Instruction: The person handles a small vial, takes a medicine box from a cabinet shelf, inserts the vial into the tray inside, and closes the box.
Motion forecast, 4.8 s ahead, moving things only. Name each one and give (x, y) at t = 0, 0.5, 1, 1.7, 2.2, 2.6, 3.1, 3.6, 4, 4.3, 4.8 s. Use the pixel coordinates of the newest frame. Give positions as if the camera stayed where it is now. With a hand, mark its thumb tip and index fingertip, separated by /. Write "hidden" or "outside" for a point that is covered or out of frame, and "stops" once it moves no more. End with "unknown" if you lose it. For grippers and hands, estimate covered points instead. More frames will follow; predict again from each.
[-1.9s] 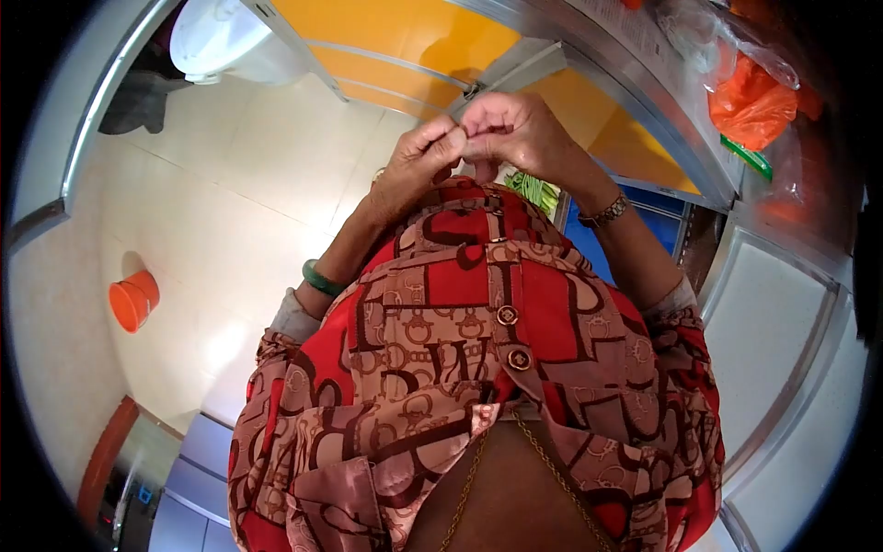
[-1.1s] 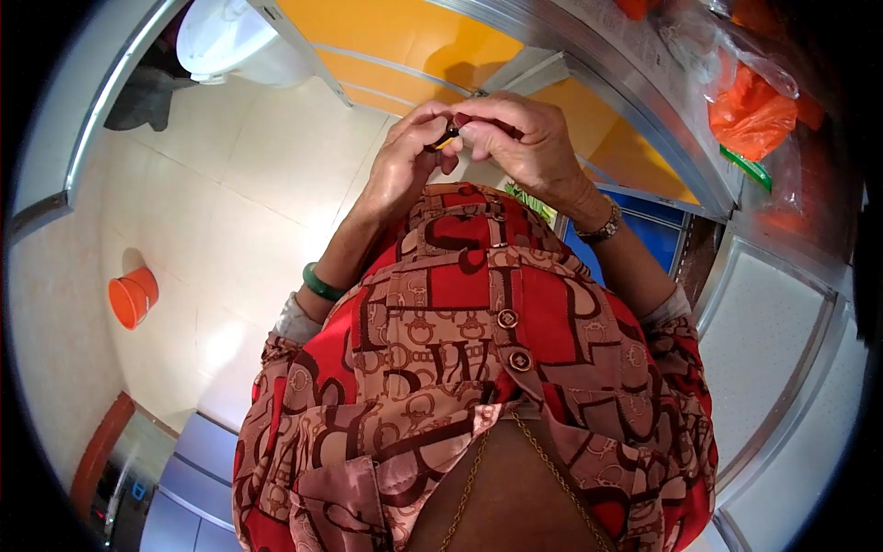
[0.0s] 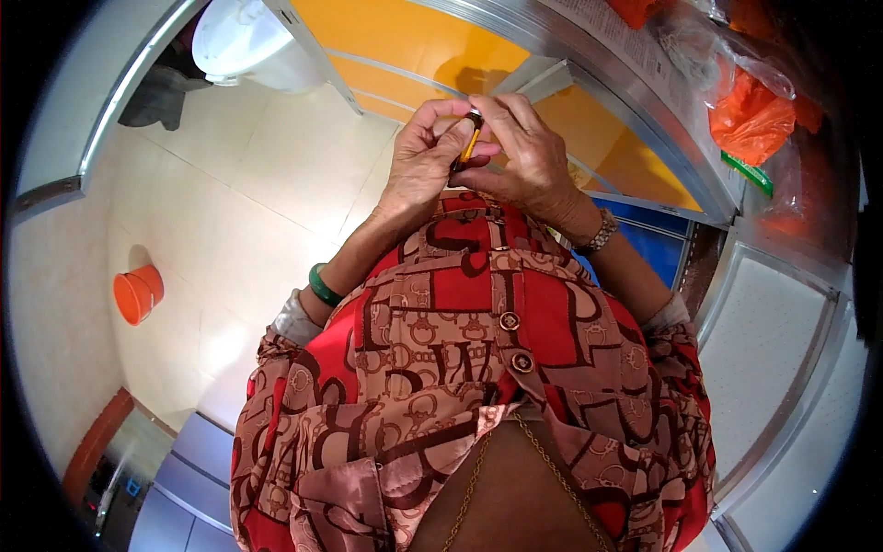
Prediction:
small amber glass vial: (466, 142) (470, 153) (470, 177) (460, 179) (461, 163) (459, 153) (465, 157) (477, 131) (553, 123) (606, 119) (556, 126)
left hand: (465, 120)/(473, 109) (467, 128)/(476, 124) (465, 145)/(483, 159) (457, 131)/(475, 171) (446, 125)/(478, 149) (452, 129)/(479, 131) (460, 145)/(482, 129) (472, 106)/(490, 100) (563, 92)/(574, 92) (616, 83)/(630, 84) (563, 94)/(588, 98)
right hand: (457, 180)/(477, 98) (458, 177)/(479, 111) (456, 204)/(475, 132) (454, 202)/(464, 143) (452, 196)/(468, 119) (475, 168)/(474, 111) (485, 122)/(464, 109) (519, 107)/(501, 118) (794, 157)/(812, 155) unknown

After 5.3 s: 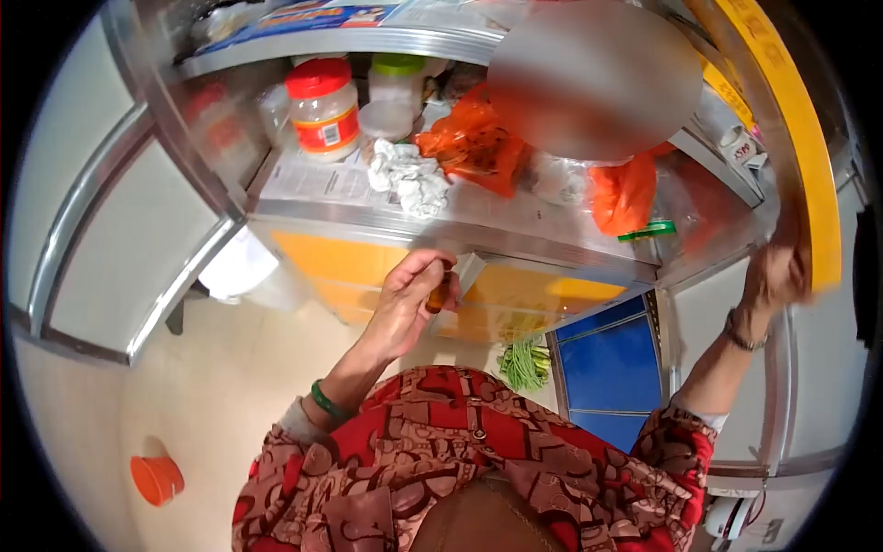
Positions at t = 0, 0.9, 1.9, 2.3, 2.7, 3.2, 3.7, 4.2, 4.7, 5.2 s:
small amber glass vial: (439, 288) (404, 287) (489, 275) (484, 276) (508, 269) (508, 260) (500, 245) (475, 214) (480, 204) (479, 197)
yellow medicine box with vial tray: (786, 131) (519, 192) (518, 202) (515, 200) (553, 192) (556, 191) (534, 185) (516, 178) stops
left hand: (431, 263)/(449, 260) (388, 256)/(415, 257) (482, 245)/(495, 248) (473, 248)/(488, 254) (503, 242)/(519, 248) (518, 239)/(523, 243) (499, 222)/(505, 225) (454, 190)/(477, 191) (473, 180)/(495, 180) (474, 175)/(489, 177)
right hand: (786, 203)/(804, 194) (590, 258)/(583, 238) (581, 257)/(579, 213) (565, 225)/(559, 204) (605, 207)/(615, 189) (611, 214)/(623, 199) (613, 209)/(615, 204) (606, 202)/(604, 185) (584, 176)/(586, 162) (592, 188)/(588, 167)

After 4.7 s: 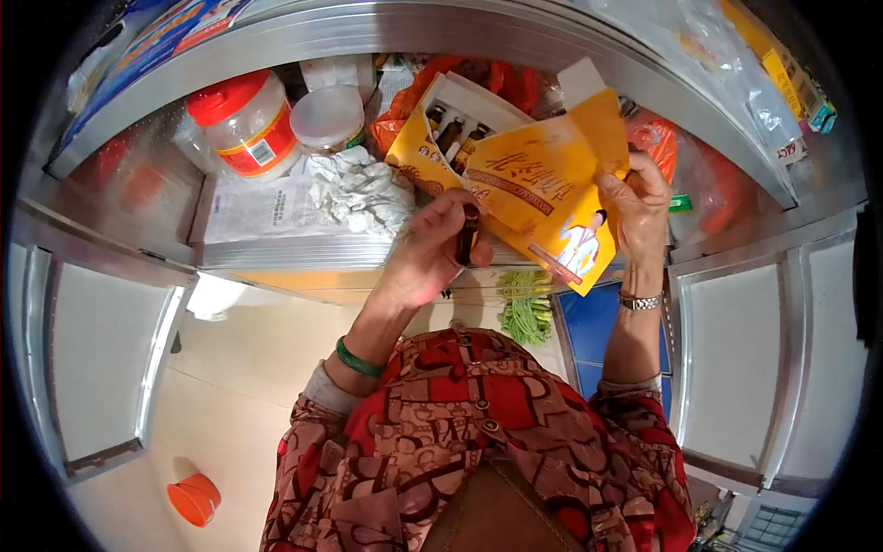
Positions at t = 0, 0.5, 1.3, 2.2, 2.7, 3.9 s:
small amber glass vial: (466, 236) (467, 216) (490, 224) (572, 210) (573, 213) (575, 223)
yellow medicine box with vial tray: (504, 177) (507, 172) (538, 192) (552, 194) (559, 198) (559, 203)
left hand: (453, 206)/(483, 198) (453, 188)/(474, 188) (451, 193)/(475, 197) (543, 201)/(542, 169) (545, 213)/(547, 180) (541, 226)/(555, 198)
right hand: (599, 176)/(602, 159) (608, 191)/(605, 167) (607, 274)/(631, 265) (614, 292)/(626, 281) (611, 299)/(624, 284) (608, 308)/(623, 290)

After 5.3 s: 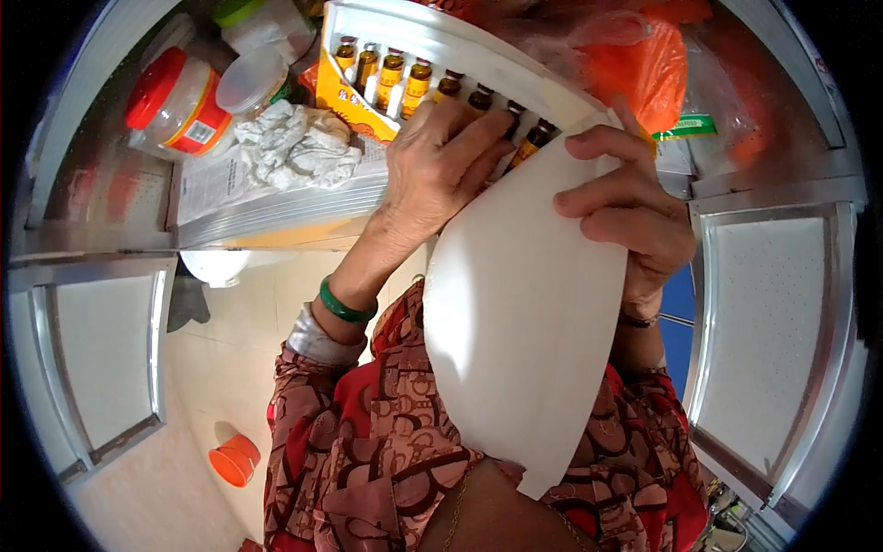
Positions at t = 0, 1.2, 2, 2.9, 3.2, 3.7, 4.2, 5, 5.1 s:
yellow medicine box with vial tray: (466, 110) (474, 121) (473, 115) (482, 118) (486, 116) (484, 123) (471, 126) (479, 121) (476, 118)
left hand: (497, 149)/(503, 119) (377, 105)/(332, 92) (357, 131)/(334, 89) (385, 120)/(348, 94) (499, 152)/(481, 106) (523, 159)/(517, 113) (533, 197)/(534, 139) (548, 229)/(550, 175) (554, 231)/(552, 179)
right hand: (561, 260)/(590, 234) (596, 299)/(612, 240) (612, 297)/(610, 244) (609, 264)/(623, 229) (632, 227)/(637, 190) (669, 246)/(664, 219) (701, 205)/(695, 202) (701, 164)/(689, 158) (705, 167)/(694, 143)

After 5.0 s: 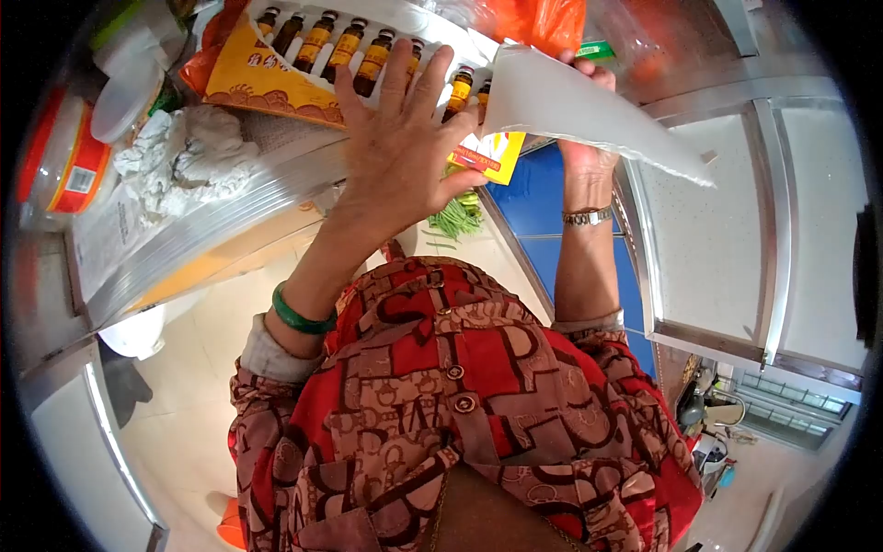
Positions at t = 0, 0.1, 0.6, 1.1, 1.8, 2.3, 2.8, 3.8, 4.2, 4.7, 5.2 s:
yellow medicine box with vial tray: (379, 80) (379, 75) (387, 77) (402, 71) (402, 65) (400, 64) (393, 62) (379, 62) stops
left hand: (477, 173)/(469, 117) (486, 172)/(473, 120) (478, 141)/(456, 131) (504, 123)/(480, 83) (503, 141)/(470, 69) (498, 142)/(476, 71) (487, 170)/(495, 98) (478, 145)/(477, 111) (488, 138)/(493, 89) (477, 144)/(479, 99) (473, 139)/(472, 103)
right hand: (614, 82)/(602, 78) (623, 83)/(608, 63) (529, 114)/(526, 100) (521, 116)/(522, 102) (520, 109)/(518, 92) (534, 97)/(517, 91) (530, 86)/(511, 81) (468, 90)/(524, 54) (510, 78)/(505, 83) (531, 73)/(515, 69) (527, 85)/(517, 85)

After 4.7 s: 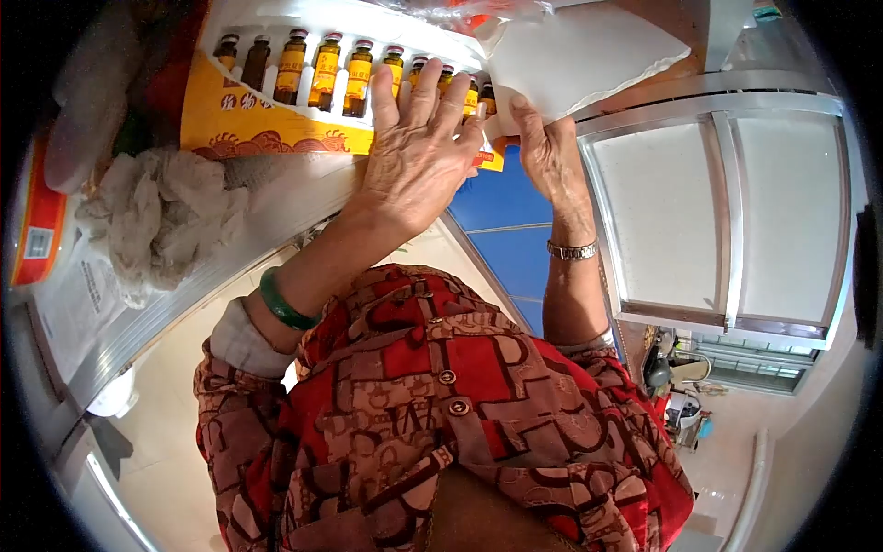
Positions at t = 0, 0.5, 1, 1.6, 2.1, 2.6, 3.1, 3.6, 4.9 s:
yellow medicine box with vial tray: (362, 83) (366, 84) (354, 84) (367, 86) (365, 91) (354, 108) (388, 108) (388, 92) (463, 97)
left hand: (464, 168)/(467, 124) (464, 165)/(463, 130) (461, 157)/(455, 147) (211, 60)/(201, 37) (197, 44)/(188, 20) (176, 65)/(170, 33) (184, 56)/(173, 24) (184, 61)/(173, 19) (263, 52)/(249, 26)
right hand: (524, 102)/(504, 94) (519, 113)/(505, 110) (537, 123)/(520, 90) (502, 111)/(500, 91) (500, 136)/(506, 111) (483, 181)/(490, 158) (516, 176)/(536, 134) (508, 148)/(517, 113) (576, 169)/(580, 128)

